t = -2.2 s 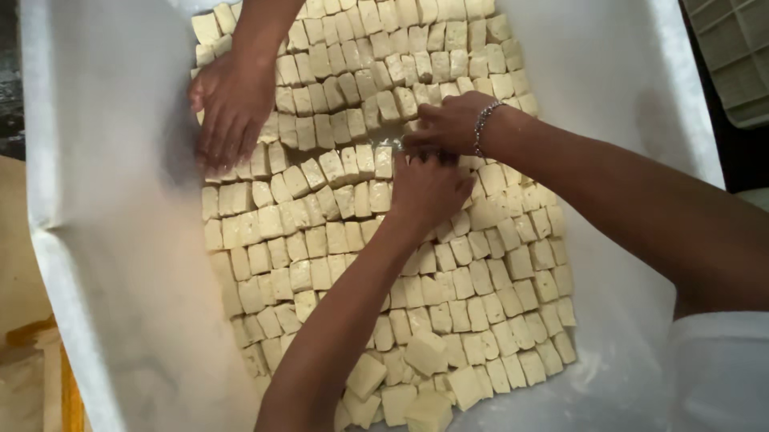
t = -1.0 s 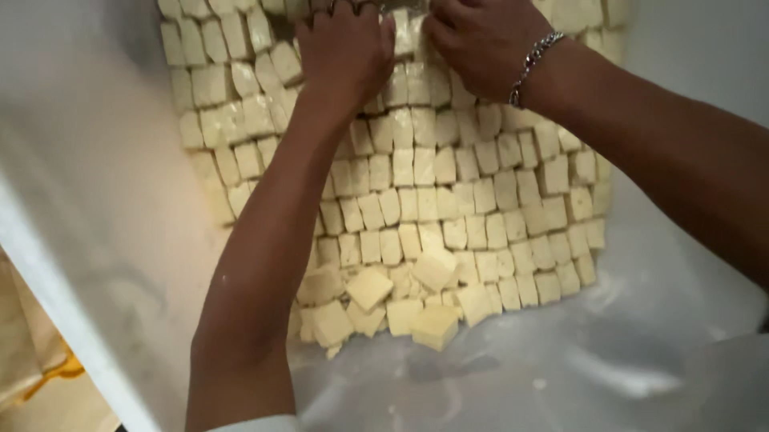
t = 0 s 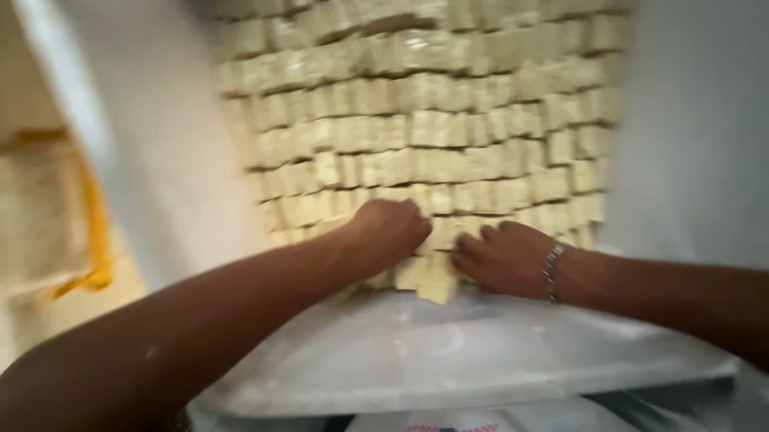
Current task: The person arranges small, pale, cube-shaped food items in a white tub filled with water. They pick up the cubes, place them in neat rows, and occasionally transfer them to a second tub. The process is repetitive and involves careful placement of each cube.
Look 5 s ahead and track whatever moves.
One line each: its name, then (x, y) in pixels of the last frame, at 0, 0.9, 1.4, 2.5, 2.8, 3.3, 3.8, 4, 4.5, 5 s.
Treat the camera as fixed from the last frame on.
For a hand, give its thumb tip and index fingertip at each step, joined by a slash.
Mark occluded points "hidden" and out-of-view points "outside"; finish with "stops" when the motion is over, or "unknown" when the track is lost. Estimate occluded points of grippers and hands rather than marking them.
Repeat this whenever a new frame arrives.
stack of pale tofu cubes: (436, 283) (441, 280) (428, 266) (428, 249) (526, 143) outside outside outside outside outside
pale tofu cube: hidden hidden hidden (407, 216) (444, 79) (476, 7) hidden hidden hidden hidden
left hand: (404, 246)/(413, 237) (354, 276)/(358, 272) (369, 284)/(369, 272) (394, 247)/(412, 202) (442, 75)/(456, 60) outside outside outside outside outside
right hand: (482, 278)/(462, 258) (448, 281)/(433, 247) (429, 282)/(421, 235) (431, 275)/(427, 240) (513, 180)/(511, 100) outside (490, 15)/outside (487, 22)/outside outside outside

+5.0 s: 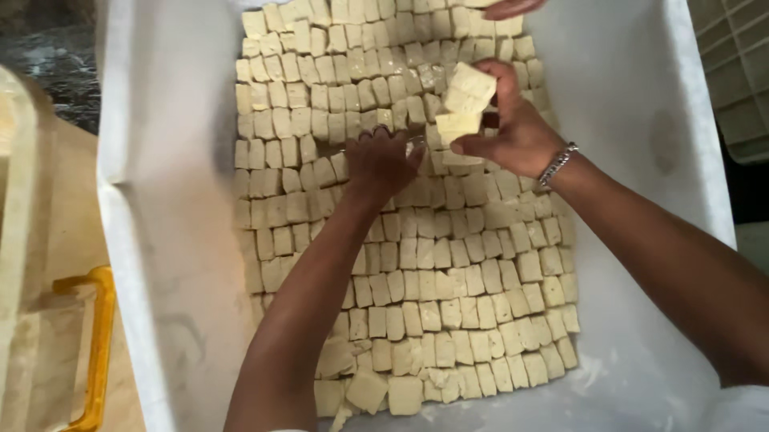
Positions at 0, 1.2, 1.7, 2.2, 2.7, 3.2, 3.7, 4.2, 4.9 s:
stack of pale tofu cubes: (464, 106) (358, 134) (363, 137) (372, 117) (374, 108) hidden hidden hidden hidden
pale tofu cube: (367, 390) (367, 390) (367, 390) (367, 390) (367, 390) (367, 390) (367, 390) (367, 390) (370, 430)
left hand: (421, 149)/(402, 138) (422, 185)/(406, 181) (416, 187)/(405, 176) (357, 142)/(350, 109) (362, 119)/(364, 103) (358, 123)/(359, 90) (373, 116)/(366, 105) (395, 192)/(385, 187) (357, 382)/(360, 366)
right hand: (452, 144)/(468, 64) (394, 154)/(357, 150) (392, 157)/(362, 153) (394, 156)/(360, 151) (405, 144)/(369, 141) (392, 185)/(374, 137) (369, 199)/(362, 151) (431, 398)/(420, 383) outside/(376, 407)

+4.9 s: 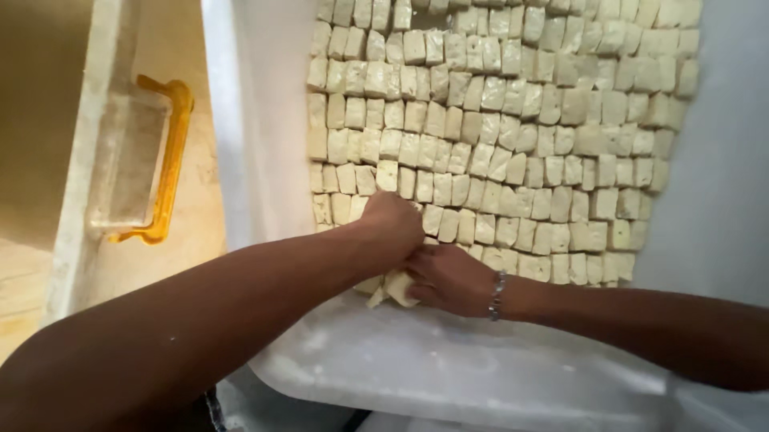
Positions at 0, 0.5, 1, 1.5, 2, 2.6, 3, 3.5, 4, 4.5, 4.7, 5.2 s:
pale tofu cube: (401, 288) (415, 284) (498, 68) (517, 87) (416, 102) (420, 83) (436, 69) outside outside outside outside outside
pale tofu cube: (395, 215) (405, 205) (442, 118) (429, 105) hidden hidden hidden (465, 11) outside outside outside outside
left hand: (394, 250)/(398, 238) (404, 190)/(408, 187) (432, 110)/(453, 100) (422, 43)/(431, 16) outside outside outside outside/(435, 16) outside outside outside outside
right hand: (412, 293)/(410, 272) (436, 298)/(413, 265) (514, 100)/(517, 64) (508, 94)/(524, 63) (405, 117)/(415, 84) (404, 109)/(413, 66) (422, 94)/(433, 45) (476, 4)/outside outside outside outside outside

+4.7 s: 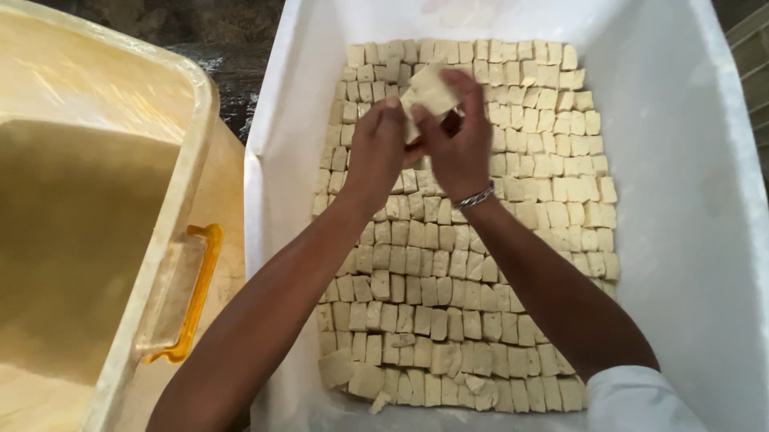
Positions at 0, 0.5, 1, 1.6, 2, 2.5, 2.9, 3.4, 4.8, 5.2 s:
pale tofu cube: (434, 90) (443, 122) (391, 161) (391, 164) (372, 165) (389, 158) (380, 161) hidden hidden hidden
pale tofu cube: (412, 115) (418, 142) hidden hidden hidden hidden hidden hidden hidden hidden
broken tofu scraps: (477, 386) (477, 386) (477, 386) (477, 386) (477, 386) (477, 386) (477, 386) (477, 386) (451, 371) (451, 375)
left hand: (389, 93)/(414, 113) (403, 176)/(407, 168) (402, 217)/(400, 199) (394, 220)/(396, 196) (393, 221)/(397, 187) (390, 231)/(404, 182) (392, 218)/(398, 196) (429, 201)/(410, 159) (445, 240)/(434, 220) (436, 346)/(440, 338)
right hand: (418, 107)/(446, 69) (429, 137)/(445, 111) (395, 174)/(381, 154) (391, 168)/(388, 153) (382, 171)/(380, 164) (398, 149)/(388, 142) (400, 175)/(388, 165) (478, 150)/(459, 148) (452, 394)/(461, 369) (457, 393)/(449, 374)

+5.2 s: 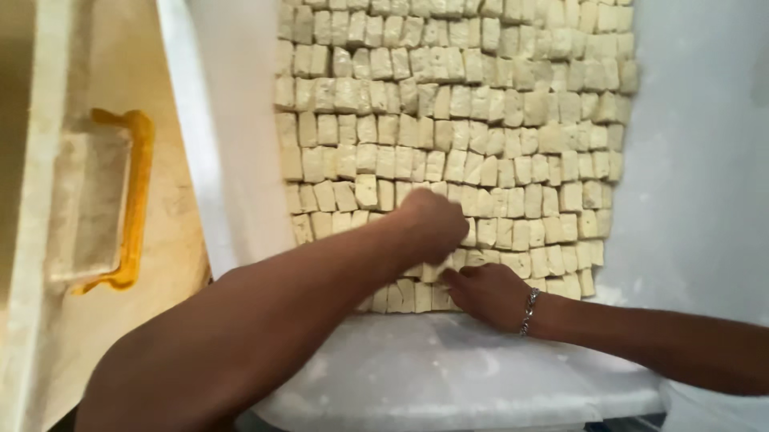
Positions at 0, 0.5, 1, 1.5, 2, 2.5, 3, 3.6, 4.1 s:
broken tofu scraps: (446, 276) (462, 264) (522, 173) hidden hidden hidden (516, 247) (690, 169) outside
left hand: (433, 250)/(437, 239) (398, 247)/(413, 226) (401, 261)/(433, 231) (421, 154)/(419, 139) (432, 148)/(439, 139) (430, 76)/(423, 43) (365, 42)/(360, 24) (365, 126)/(352, 124) (334, 165)/(324, 163)
right hand: (449, 292)/(440, 273) (463, 267)/(458, 260) (488, 177)/(479, 183) (403, 277)/(413, 267) (393, 262)/(375, 246) (372, 272)/(370, 268) (490, 259)/(487, 260) (722, 126)/(703, 118) outside

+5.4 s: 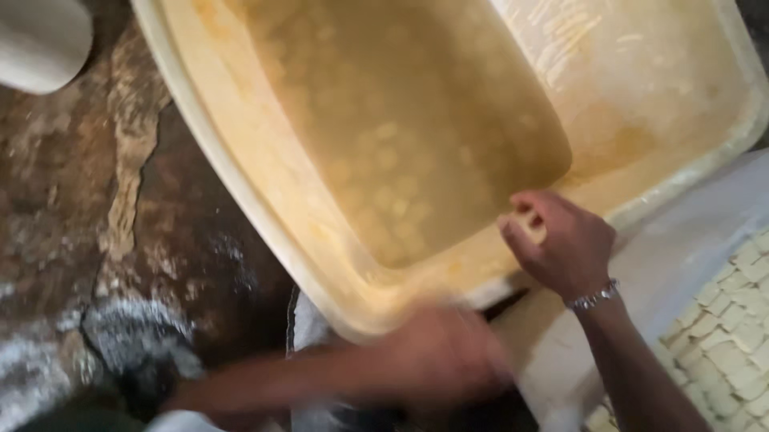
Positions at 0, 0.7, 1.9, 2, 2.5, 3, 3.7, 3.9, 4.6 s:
handful of wet tofu cubes: hidden hidden hidden hidden (446, 244) (436, 256) (432, 236) (430, 232) (412, 220)
left hand: (457, 251)/(453, 244) (419, 160)/(405, 139) (448, 223)/(442, 213) (455, 224)/(446, 218) (468, 231)/(453, 235) (466, 236)/(458, 242) (449, 220)/(456, 232) (443, 213)/(453, 224) (428, 195)/(430, 214)
right hand: (511, 216)/(522, 200) (523, 220)/(539, 204) (518, 225)/(535, 212) (520, 224)/(536, 212) (520, 217)/(534, 207) (508, 213)/(518, 203) (501, 213)/(503, 209) (497, 217)/(501, 207) (486, 201)/(490, 209)

